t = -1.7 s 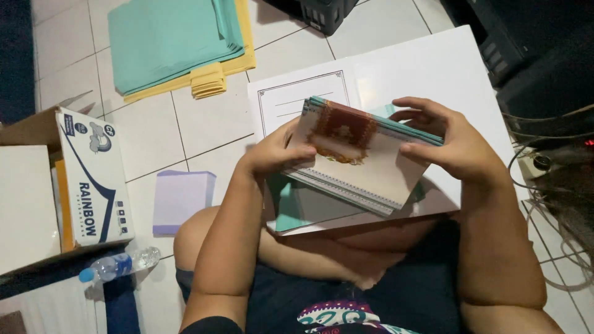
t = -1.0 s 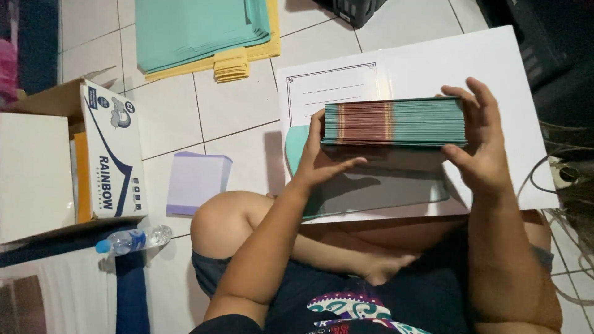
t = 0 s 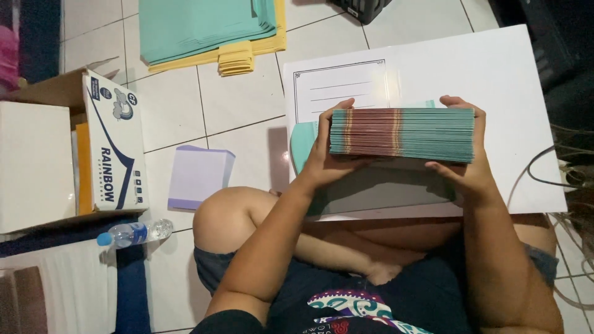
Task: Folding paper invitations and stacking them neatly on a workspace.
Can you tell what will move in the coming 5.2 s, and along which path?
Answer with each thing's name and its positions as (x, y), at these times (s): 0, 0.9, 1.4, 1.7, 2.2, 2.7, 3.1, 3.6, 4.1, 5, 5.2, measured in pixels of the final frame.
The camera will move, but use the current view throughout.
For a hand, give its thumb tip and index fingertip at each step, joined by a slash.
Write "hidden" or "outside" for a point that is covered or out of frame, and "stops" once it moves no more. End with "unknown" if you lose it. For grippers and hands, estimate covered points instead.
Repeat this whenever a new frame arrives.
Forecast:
thick stack of folded invitations: (402, 136) (407, 136) (402, 138) (397, 133) (415, 124) (418, 134) (420, 132) (415, 133) (494, 65) (486, 65) (496, 60)
left hand: (374, 164)/(348, 104) (381, 157)/(350, 110) (372, 157)/(355, 125) (377, 155)/(358, 123) (379, 151)/(313, 81) (388, 163)/(372, 106) (368, 167)/(368, 123) (364, 168)/(360, 135) (452, 118)/(426, 94) (462, 83)/(441, 57) (438, 76)/(440, 48)
right hand: (421, 166)/(449, 105) (443, 170)/(463, 100) (443, 161)/(451, 121) (387, 154)/(380, 124) (452, 152)/(454, 112) (432, 158)/(433, 133) (430, 159)/(429, 144) (412, 157)/(421, 155) (511, 87)/(513, 71) (503, 77)/(530, 63) (563, 58)/outside

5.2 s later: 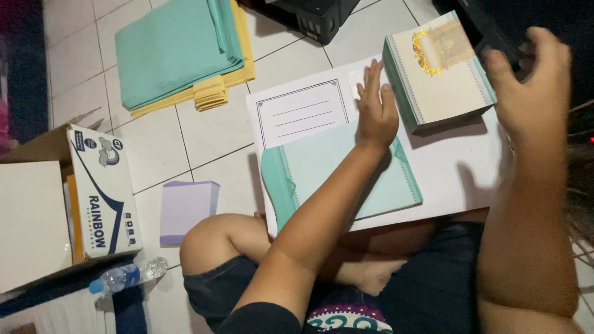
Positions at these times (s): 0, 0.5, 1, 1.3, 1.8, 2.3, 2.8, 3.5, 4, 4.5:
teal and cream invitation card: (339, 174) (339, 167) (328, 173) (314, 175) (325, 171) (327, 169) (318, 168) (312, 153) (315, 175) (318, 172)
left hand: (386, 90)/(384, 63) (341, 176)/(343, 156) (333, 171)/(335, 163) (278, 150)/(271, 128) (316, 157)/(310, 132) (317, 155)/(310, 130) (345, 167)/(346, 140) (283, 141)/(276, 132) (316, 167)/(305, 138) (330, 173)/(325, 145)
right hand: (496, 61)/(535, 33) (386, 167)/(412, 151) (425, 183)/(360, 157) (342, 194)/(333, 174) (326, 154)/(329, 125) (330, 154)/(331, 126) (349, 182)/(356, 144) (392, 164)/(371, 142) (346, 192)/(346, 165) (342, 159)/(326, 135)

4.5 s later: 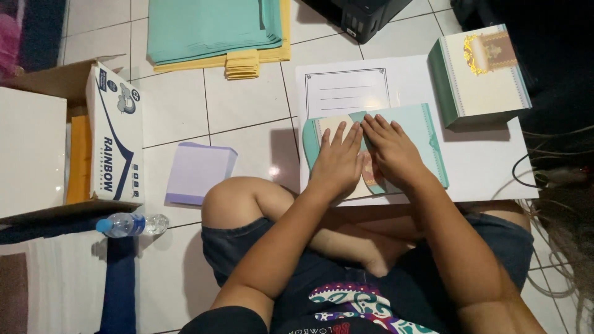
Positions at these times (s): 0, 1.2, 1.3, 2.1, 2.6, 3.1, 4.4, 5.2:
left hand: (364, 155)/(361, 130) (359, 151)/(358, 126) (357, 150)/(358, 125) (350, 148)/(359, 138) (379, 162)/(378, 157) (365, 153)/(376, 132) (358, 149)/(353, 123) (361, 150)/(355, 123)
right hand: (374, 146)/(362, 122) (380, 156)/(366, 129) (378, 144)/(364, 118) (390, 184)/(385, 155) (409, 169)/(399, 157) (387, 182)/(382, 171) (378, 184)/(376, 155) (373, 155)/(369, 128)

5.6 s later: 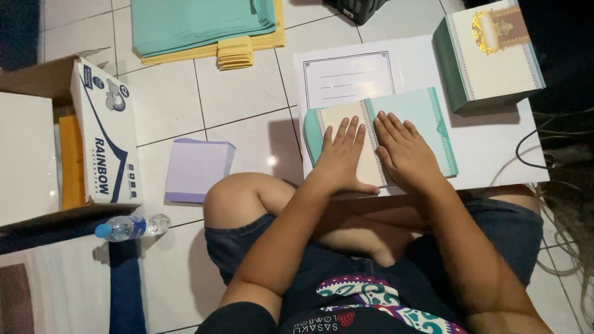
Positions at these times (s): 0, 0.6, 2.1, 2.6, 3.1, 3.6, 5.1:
teal and cream invitation card: (352, 146) (387, 155) (490, 52) stops
teal and cream invitation card: (413, 116) (413, 116) (413, 116) (379, 142) (373, 141) (416, 123) (379, 139)
pile of unfolded teal invitation sheets: (381, 141) (381, 141) (381, 141) (371, 146) (366, 146) (405, 123) (378, 139)
left hand: (378, 193)/(361, 127) (382, 180)/(397, 168) (447, 249)/(454, 233) (332, 135)/(301, 113) (307, 127)/(299, 120) (316, 143)/(303, 128) (382, 156)/(376, 127)
right hand: (377, 147)/(375, 120) (406, 157)/(394, 134) (510, 86)/(517, 74) (417, 140)/(440, 131) (412, 140)/(432, 127) (455, 142)/(456, 127) (436, 144)/(437, 119)

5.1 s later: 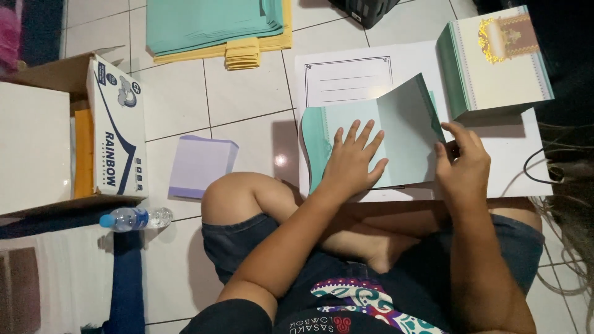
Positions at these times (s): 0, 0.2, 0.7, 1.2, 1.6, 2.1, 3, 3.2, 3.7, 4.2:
teal and cream invitation card: (376, 144) (376, 142) (353, 145) (358, 144) (357, 144) (356, 143) (361, 121) (356, 136) (346, 145) (343, 142)
left hand: (385, 161)/(380, 131) (384, 161)/(380, 132) (341, 129)/(325, 100) (367, 144)/(364, 119) (366, 142)/(363, 117) (361, 139)/(353, 117) (325, 99)/(322, 101) (331, 125)/(314, 106) (363, 138)/(363, 116) (359, 139)/(353, 113)
right hand: (441, 150)/(442, 125) (439, 147)/(440, 127) (380, 167)/(376, 147) (379, 131)/(373, 111) (376, 161)/(379, 134) (371, 151)/(382, 125) (417, 141)/(400, 130) (389, 154)/(388, 135) (377, 164)/(370, 147) (382, 162)/(366, 134)

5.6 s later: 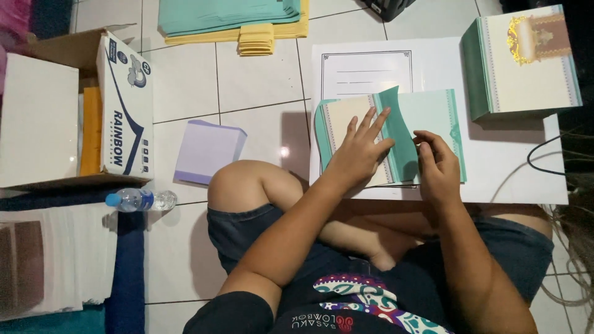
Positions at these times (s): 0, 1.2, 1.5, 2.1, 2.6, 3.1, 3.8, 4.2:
teal and cream invitation card: (364, 141) (356, 139) (360, 137) (358, 138) (353, 142) (357, 144) (372, 139) (538, 68)
left hand: (384, 147)/(390, 144) (371, 134)/(362, 106) (379, 148)/(371, 118) (380, 139)/(373, 111) (377, 140)/(368, 112) (390, 193)/(374, 140) (364, 168)/(381, 158) (430, 86)/(424, 56)
right hand: (424, 145)/(413, 134) (386, 152)/(375, 123) (377, 119)/(367, 94) (383, 136)/(374, 108) (382, 155)/(380, 128) (395, 146)/(376, 125) (399, 152)/(400, 120) (567, 75)/outside

